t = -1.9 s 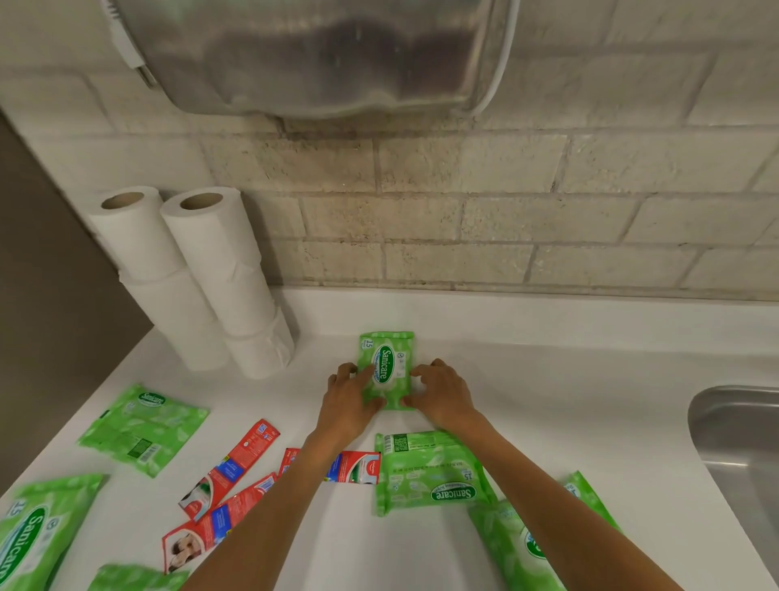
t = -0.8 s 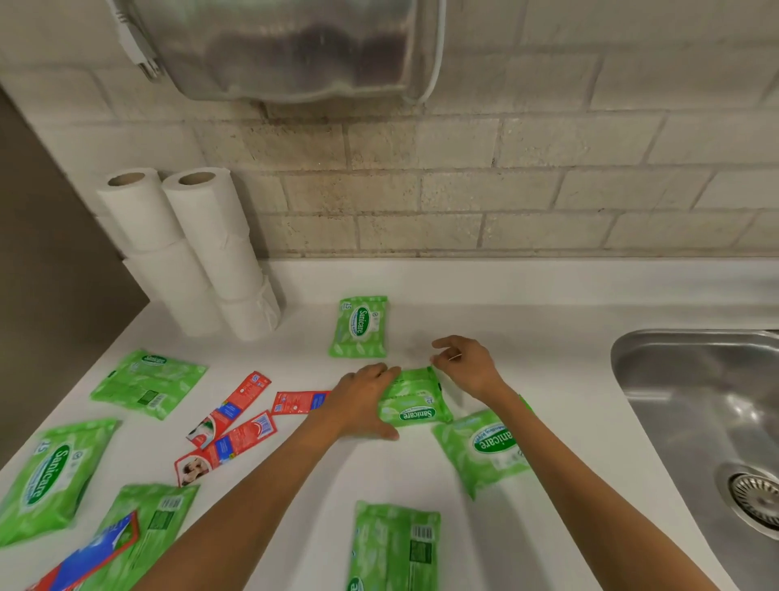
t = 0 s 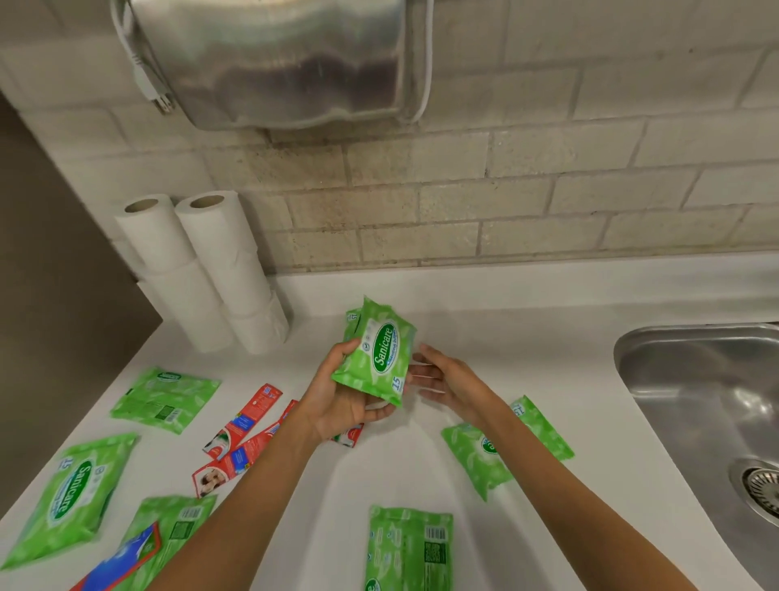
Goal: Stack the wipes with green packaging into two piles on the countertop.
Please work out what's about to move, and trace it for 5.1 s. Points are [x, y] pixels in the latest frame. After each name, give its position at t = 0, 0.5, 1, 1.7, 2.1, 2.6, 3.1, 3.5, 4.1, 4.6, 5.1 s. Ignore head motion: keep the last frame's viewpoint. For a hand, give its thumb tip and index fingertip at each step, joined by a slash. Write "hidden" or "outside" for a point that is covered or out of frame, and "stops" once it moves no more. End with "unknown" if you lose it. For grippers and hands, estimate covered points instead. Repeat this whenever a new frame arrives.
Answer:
green Sanicare wipes pack: [376, 352] [376, 382] [365, 423] [370, 373] [361, 331] [365, 330] stops
green Sanicare wipes pack: [502, 446] [502, 446] [502, 446] [502, 446] [502, 446] [502, 446] [502, 446] [502, 446] [509, 446] [506, 444] [446, 412]
left hand: [365, 343]/[397, 355] [365, 383]/[368, 390] [366, 378]/[366, 374] [360, 377]/[361, 384] [349, 333]/[344, 339] [355, 332]/[351, 342] [357, 331]/[353, 336] [352, 330]/[333, 322] [496, 451]/[465, 410] [512, 472]/[466, 424] [446, 413]/[432, 414]
right hand: [416, 347]/[407, 359] [392, 369]/[391, 373] [379, 394]/[369, 381] [377, 359]/[377, 368] [386, 326]/[395, 324] [381, 330]/[382, 337] [386, 334]/[383, 339] [394, 331]/[400, 323] [487, 376]/[484, 367] [517, 380]/[510, 368] [493, 368]/[511, 360]

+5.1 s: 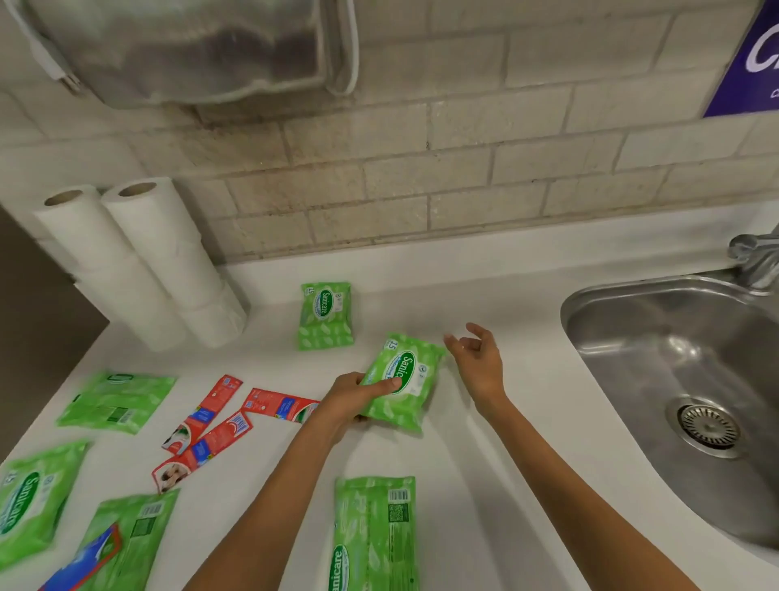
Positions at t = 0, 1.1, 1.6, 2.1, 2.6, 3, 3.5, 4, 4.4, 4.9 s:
green Sanicare wipes pack: [403, 381] [321, 336] [317, 303] stops
green Sanicare wipes pack: [375, 539] [375, 539] [375, 539] [375, 539] [375, 539] [375, 539] [375, 539] [375, 539] [382, 526] [375, 499]
left hand: [403, 383]/[391, 386] [304, 340]/[305, 342] [300, 303]/[300, 306] [303, 309]/[306, 317] [308, 309]/[308, 313] [304, 306]/[299, 316] [316, 323]/[305, 314] [378, 523]/[362, 447] [376, 585]/[363, 483] [365, 513]/[345, 486]
right hand: [445, 335]/[464, 327] [332, 351]/[339, 340] [332, 311]/[341, 298] [337, 316]/[342, 305] [340, 315]/[346, 306] [340, 310]/[352, 299] [347, 314]/[353, 306] [388, 399]/[389, 388] [400, 425]/[400, 410] [405, 419]/[404, 420]

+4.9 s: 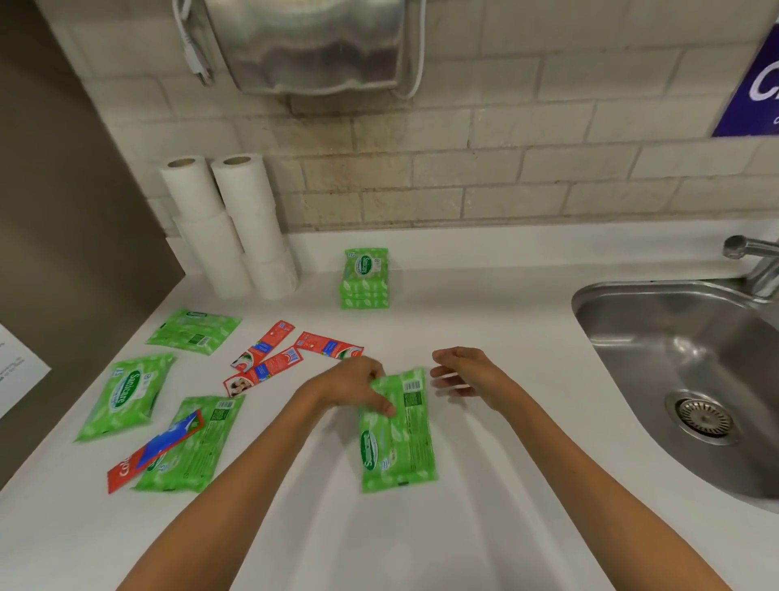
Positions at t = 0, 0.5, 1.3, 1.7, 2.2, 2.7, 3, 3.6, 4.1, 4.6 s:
green Sanicare wipes pack: [397, 430] [409, 325] [422, 321] [413, 337] [433, 330] [431, 334] [425, 322] [416, 294] [416, 287] [415, 284]
left hand: [395, 415]/[382, 393] [382, 341]/[398, 331] [395, 318]/[390, 314] [384, 295]/[384, 298] [387, 308]/[379, 309] [406, 347]/[407, 327] [402, 345]/[403, 329] [384, 336]/[388, 323] [366, 339]/[369, 324] [311, 368]/[315, 352]
right hand: [432, 354]/[430, 359] [416, 307]/[402, 314] [438, 299]/[428, 302] [440, 307]/[429, 319] [437, 325]/[440, 332] [435, 356]/[440, 321] [427, 338]/[433, 314] [420, 308]/[425, 289] [418, 307]/[434, 280] [346, 349]/[348, 343]

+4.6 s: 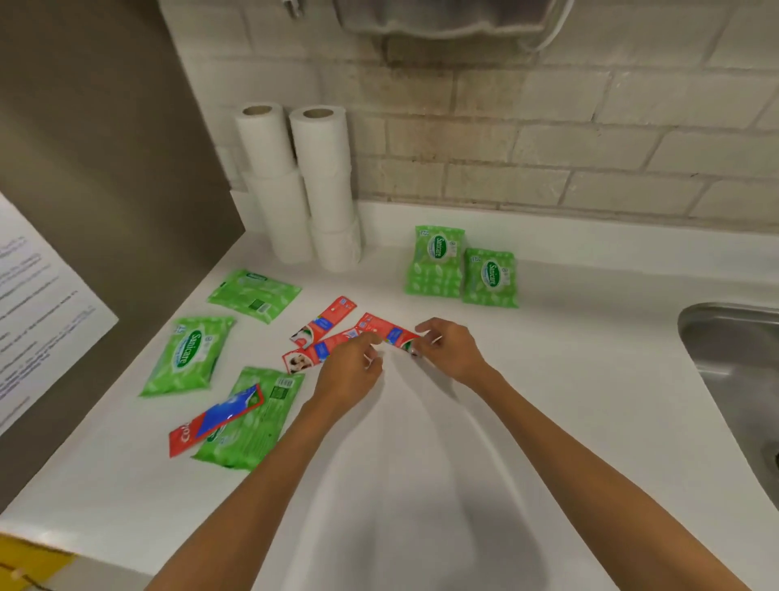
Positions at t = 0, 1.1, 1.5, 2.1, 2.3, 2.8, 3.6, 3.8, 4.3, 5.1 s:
green Sanicare wipes pack: [252, 418] [279, 416] [327, 396] [363, 374] [392, 339] [487, 310] [491, 280] [491, 280] [489, 275] [490, 273]
large red and blue Colgate packet: [217, 419] [247, 409] [240, 418] stops
left hand: [376, 358]/[380, 340] [265, 407]/[251, 382] [311, 393]/[314, 391] [328, 370]/[342, 356] [358, 334]/[373, 330] [459, 310]/[467, 316] [456, 314]/[464, 314] [469, 316]/[467, 309] [483, 309]/[470, 293] [480, 310]/[470, 295]
right hand: [415, 343]/[415, 336] [275, 395]/[282, 399] [313, 378]/[340, 357] [388, 332]/[401, 335] [419, 330]/[428, 338] [495, 327]/[493, 322] [500, 292]/[522, 282] [500, 309]/[518, 282] [505, 301]/[512, 279] [500, 294]/[513, 273]

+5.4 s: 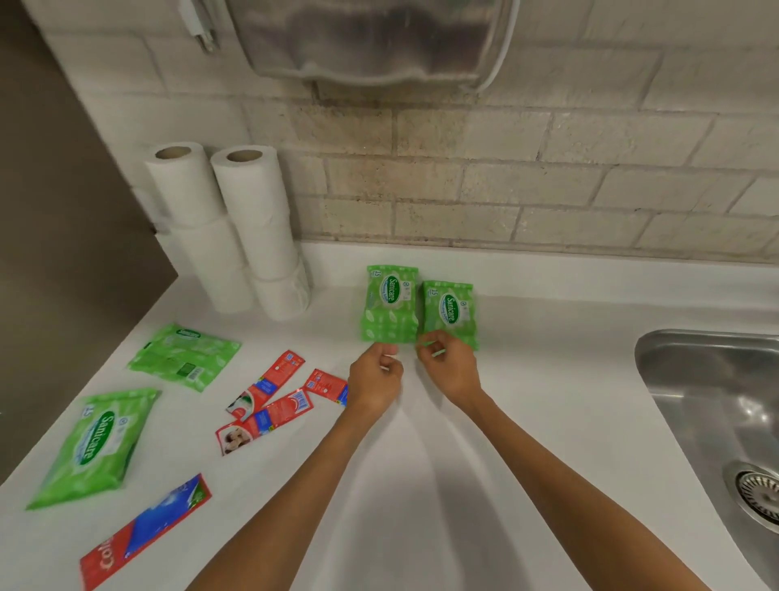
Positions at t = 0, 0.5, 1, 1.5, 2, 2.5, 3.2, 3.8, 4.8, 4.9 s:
green Sanicare wipes pack: [185, 356] [185, 356] [185, 356] [193, 359] [220, 325] [304, 372] [425, 381] [459, 333] [454, 310] [453, 310]
left hand: [393, 363]/[395, 352] [239, 391]/[244, 377] [162, 356]/[147, 348] [170, 349]/[146, 349] [206, 334]/[209, 322] [255, 330]/[253, 334] [385, 316]/[387, 335] [446, 337]/[445, 342] [439, 356]/[433, 331] [441, 358]/[432, 331]
right hand: [418, 347]/[419, 340] [281, 375]/[282, 369] [208, 362]/[220, 362] [214, 359]/[224, 357] [262, 300]/[227, 336] [304, 340]/[292, 349] [437, 378]/[425, 375] [483, 350]/[478, 347] [467, 344]/[478, 316] [467, 343]/[477, 316]

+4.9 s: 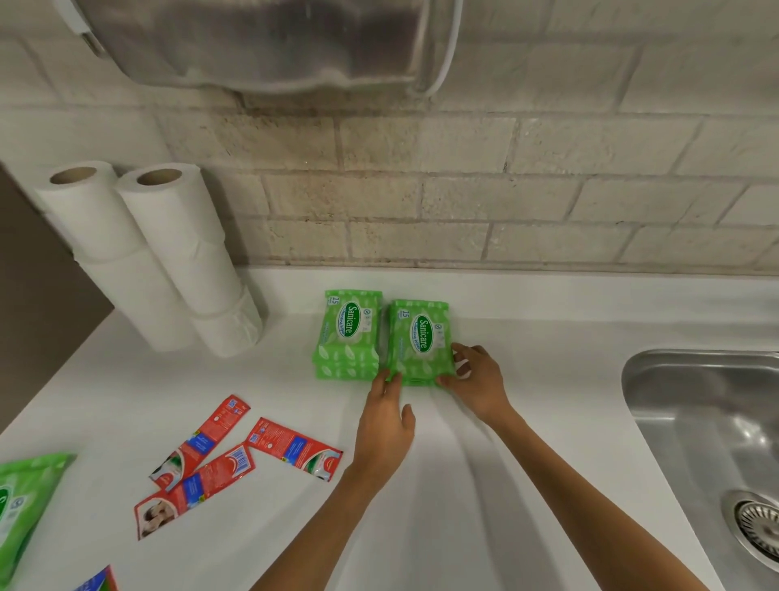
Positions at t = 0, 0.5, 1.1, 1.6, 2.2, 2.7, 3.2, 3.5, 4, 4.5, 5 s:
green Sanicare wipes pack: [21, 509] [21, 509] [21, 509] [21, 509] [4, 517] [50, 501] [55, 501] [160, 427] [380, 403] [428, 342] [420, 331]
left hand: [405, 399]/[396, 366] [407, 399]/[392, 369] [405, 406]/[395, 375] [280, 423]/[282, 399] [5, 510]/[3, 483] [1, 512]/outside [17, 489]/[11, 507] [112, 421]/[119, 429] [368, 426]/[367, 439] [395, 378]/[394, 373] [380, 384]/[377, 373]
right hand: [436, 378]/[447, 344] [432, 377]/[442, 343] [431, 364]/[447, 333] [305, 417]/[309, 405] [37, 508]/[41, 513] [17, 508]/[8, 524] [32, 515]/[21, 529] [134, 465]/[132, 454] [385, 420]/[383, 415] [444, 359]/[447, 364] [434, 338]/[439, 350]

